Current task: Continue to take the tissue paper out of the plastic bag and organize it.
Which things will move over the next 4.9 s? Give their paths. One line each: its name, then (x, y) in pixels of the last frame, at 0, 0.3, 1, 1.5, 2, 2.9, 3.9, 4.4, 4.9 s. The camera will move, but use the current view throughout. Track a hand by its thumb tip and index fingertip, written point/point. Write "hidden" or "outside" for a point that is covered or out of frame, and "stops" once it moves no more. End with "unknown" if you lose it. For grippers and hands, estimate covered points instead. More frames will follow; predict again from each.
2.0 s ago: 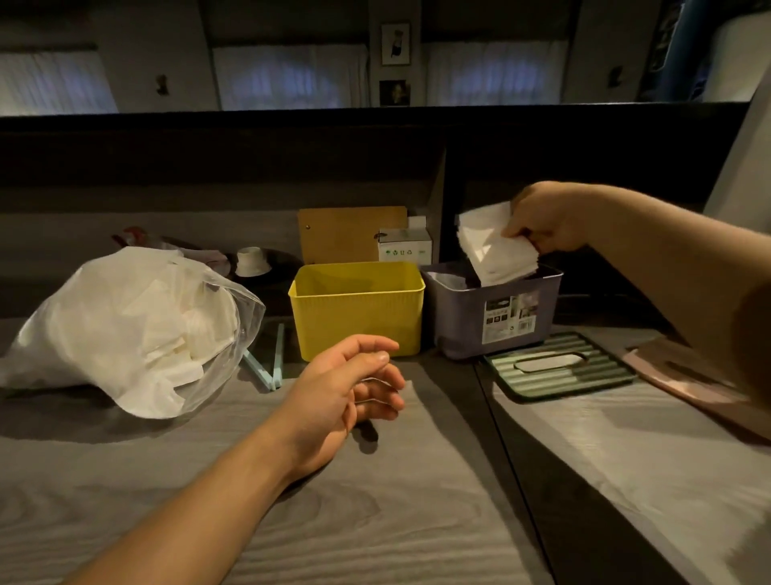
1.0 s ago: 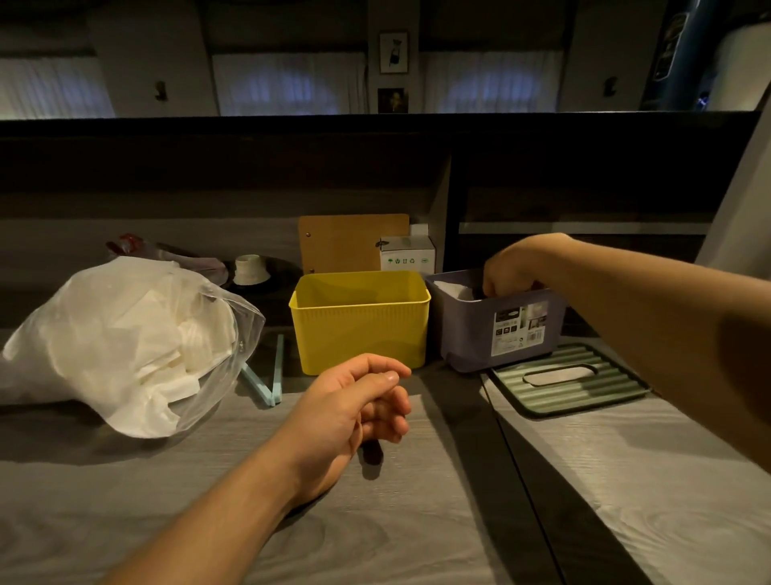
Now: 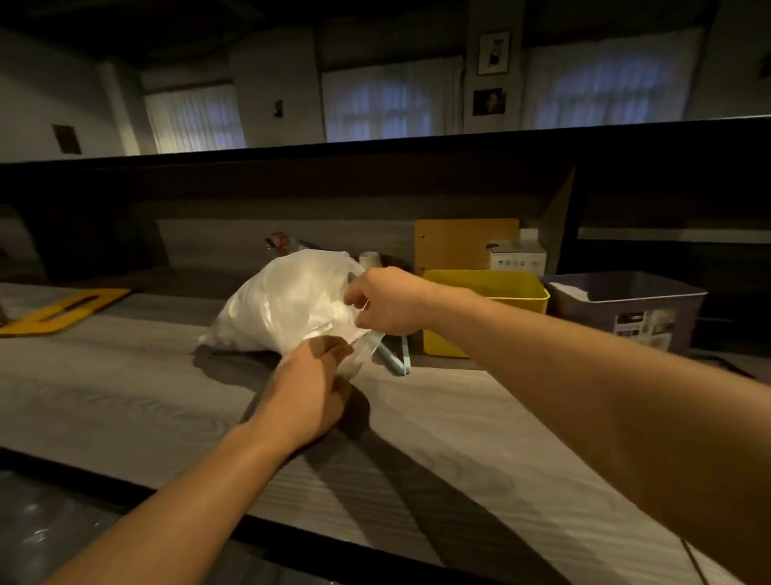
stack of folded white tissues: hidden hidden hidden (337, 347) (451, 374) (494, 390) (510, 370) (517, 368) (515, 375)
clear plastic bag of tissues: (295, 308) (290, 308) (290, 310) (296, 313) (299, 327) stops
left hand: (346, 378)/(352, 341) (337, 366)/(341, 365) (330, 367)/(334, 373) (344, 365)/(310, 312) (436, 344)/(441, 340) (483, 346)/(498, 351) (514, 371)/(510, 338) (501, 370)/(488, 325) (502, 381)/(495, 301)
right hand: (358, 318)/(343, 300) (324, 336)/(336, 313) (327, 326)/(338, 323) (355, 347)/(352, 356) (473, 359)/(468, 351) (511, 386)/(520, 381) (513, 346)/(523, 289) (528, 354)/(531, 306) (524, 337)/(527, 306)

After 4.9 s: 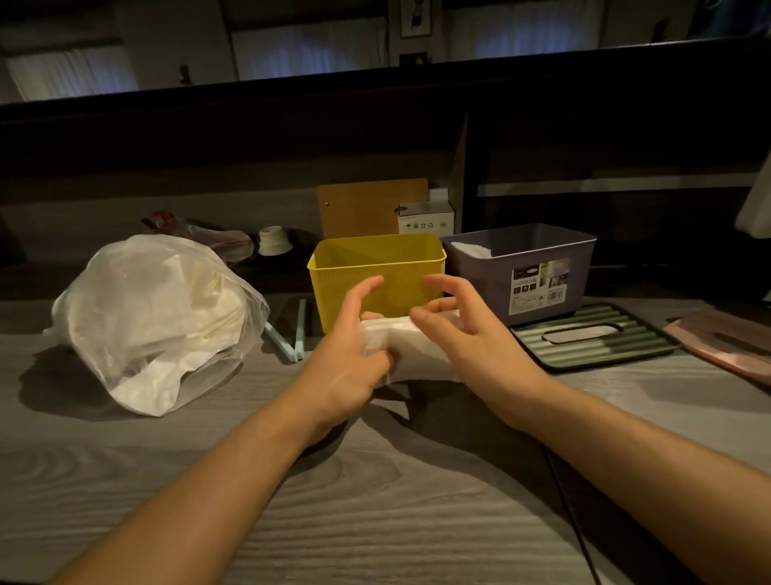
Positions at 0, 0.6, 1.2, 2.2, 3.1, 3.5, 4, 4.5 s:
stack of folded white tissues: (410, 347) (407, 357) (410, 340) (408, 354) (467, 266) (540, 227) (502, 253) hidden
left hand: (398, 356)/(385, 267) (388, 349)/(400, 303) (404, 337)/(406, 320) (396, 367)/(391, 272) (400, 328)/(412, 306) (404, 336)/(420, 324) (406, 340)/(425, 332) (407, 339)/(426, 332)
right hand: (413, 305)/(419, 270) (415, 359)/(416, 346) (412, 341)/(408, 312) (430, 351)/(426, 272) (478, 257)/(507, 209) (551, 223)/(547, 215) (521, 263)/(531, 267) (521, 260)/(518, 266)

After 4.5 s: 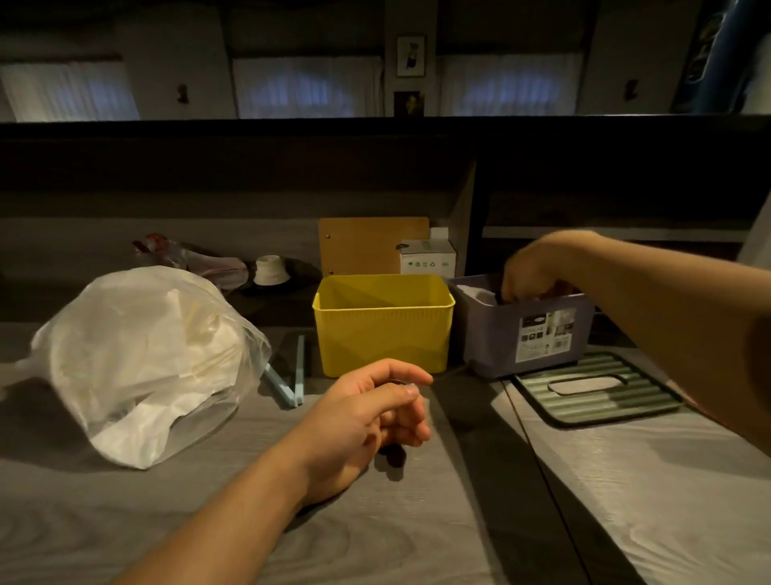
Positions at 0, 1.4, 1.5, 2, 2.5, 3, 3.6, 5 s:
thick bunch of white tissues: hidden hidden hidden (190, 356) (326, 405) (421, 370) (413, 378) (420, 404)
clear plastic bag of tissues: (145, 363) (128, 339) (127, 339) (121, 342) (137, 346) (145, 361) stops
left hand: (415, 390)/(434, 382) (160, 439)/(168, 441) (162, 438)/(174, 435) (156, 431)/(173, 400) (177, 417)/(172, 435) (371, 388)/(376, 394) (403, 366)/(402, 346) (387, 394)/(390, 357)
right hand: (523, 306)/(520, 311) (129, 351)/(165, 355) (126, 348)/(161, 358) (182, 349)/(200, 328) (323, 410)/(332, 387) (432, 388)/(410, 347) (430, 362)/(418, 357) (441, 372)/(425, 361)

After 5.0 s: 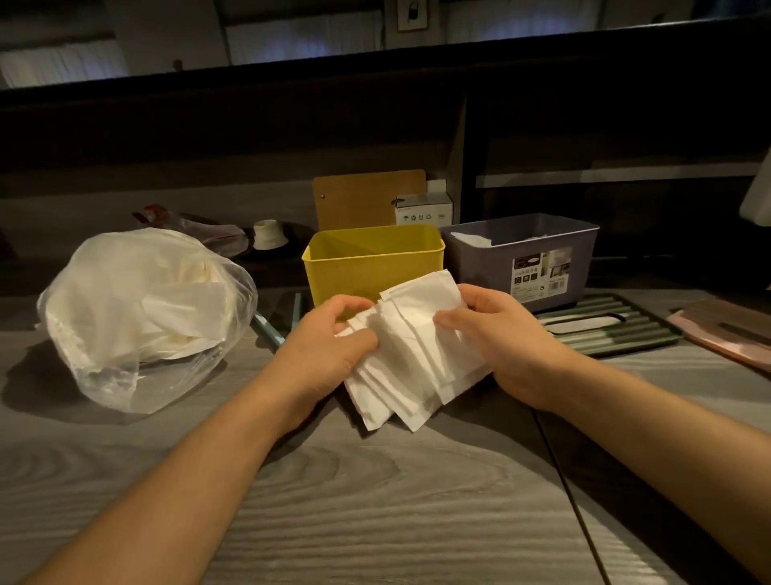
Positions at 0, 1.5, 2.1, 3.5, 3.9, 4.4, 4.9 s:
thick bunch of white tissues: (412, 347) (426, 341) (445, 309) (444, 324) (428, 312) (424, 313) (431, 331)
left hand: (379, 339)/(381, 304) (369, 346)/(389, 327) (381, 293)/(359, 288) (408, 315)/(410, 316) (384, 290)/(386, 288) (388, 269)/(400, 272) (436, 352)/(420, 262)
right hand: (433, 316)/(416, 305) (447, 340)/(423, 309) (470, 307)/(434, 270) (434, 326)/(411, 305) (433, 313)/(421, 287) (436, 315)/(435, 288) (440, 332)/(455, 252)

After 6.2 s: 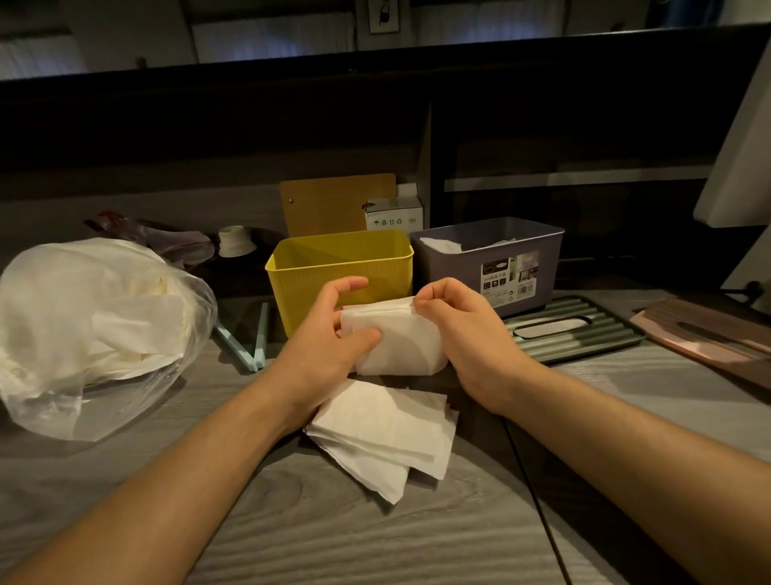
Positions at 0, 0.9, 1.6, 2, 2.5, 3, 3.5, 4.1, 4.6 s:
thick bunch of white tissues: (394, 338) (389, 336) (385, 336) (366, 333) (366, 330) (379, 339) stops
loose white tissue sheets: (384, 434) (384, 434) (384, 434) (384, 434) (385, 415) stops
left hand: (379, 325)/(369, 274) (372, 334)/(374, 261) (372, 339)/(370, 269) (346, 341)/(361, 302) (355, 339)/(366, 313) (344, 315)/(367, 305) (369, 352)/(370, 292) (371, 304)/(360, 268) (370, 345)/(353, 271)
right hand: (415, 292)/(408, 294) (412, 323)/(402, 253) (404, 338)/(401, 264) (379, 368)/(380, 358) (382, 365)/(376, 362) (416, 318)/(380, 295) (417, 332)/(380, 275) (397, 312)/(384, 265) (407, 336)/(395, 273)

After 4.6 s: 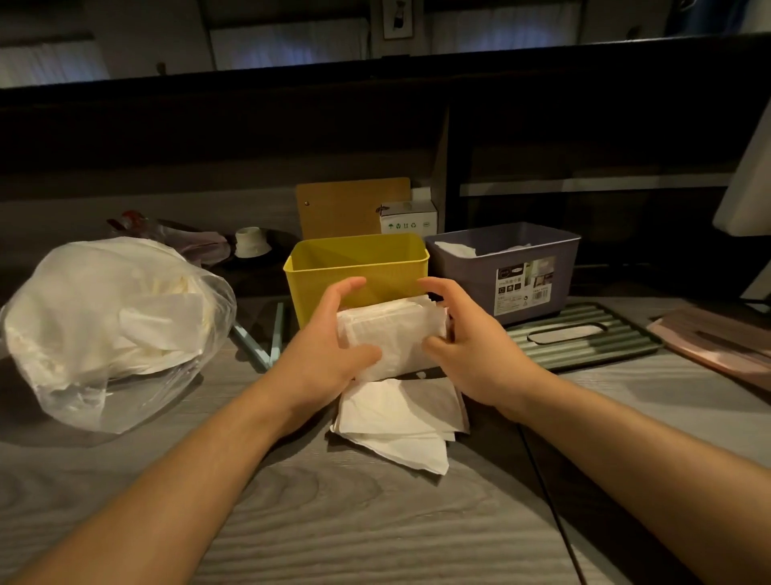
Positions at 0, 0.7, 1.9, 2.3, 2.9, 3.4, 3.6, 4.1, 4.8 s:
thick bunch of white tissues: (392, 339) (386, 330) (387, 335) (384, 334) (395, 347) (391, 347) (394, 346) (398, 354) (399, 346)
left hand: (385, 347)/(370, 274) (373, 341)/(370, 286) (365, 338)/(367, 291) (365, 338)/(369, 295) (356, 300)/(384, 299) (372, 331)/(380, 305) (376, 333)/(382, 304) (393, 353)/(388, 295) (389, 349)/(390, 287)
right hand: (422, 339)/(411, 277) (401, 392)/(401, 369) (417, 314)/(406, 299) (385, 428)/(381, 386) (424, 323)/(403, 301) (417, 364)/(407, 309) (422, 338)/(422, 322) (429, 341)/(432, 341) (429, 334)/(432, 276)

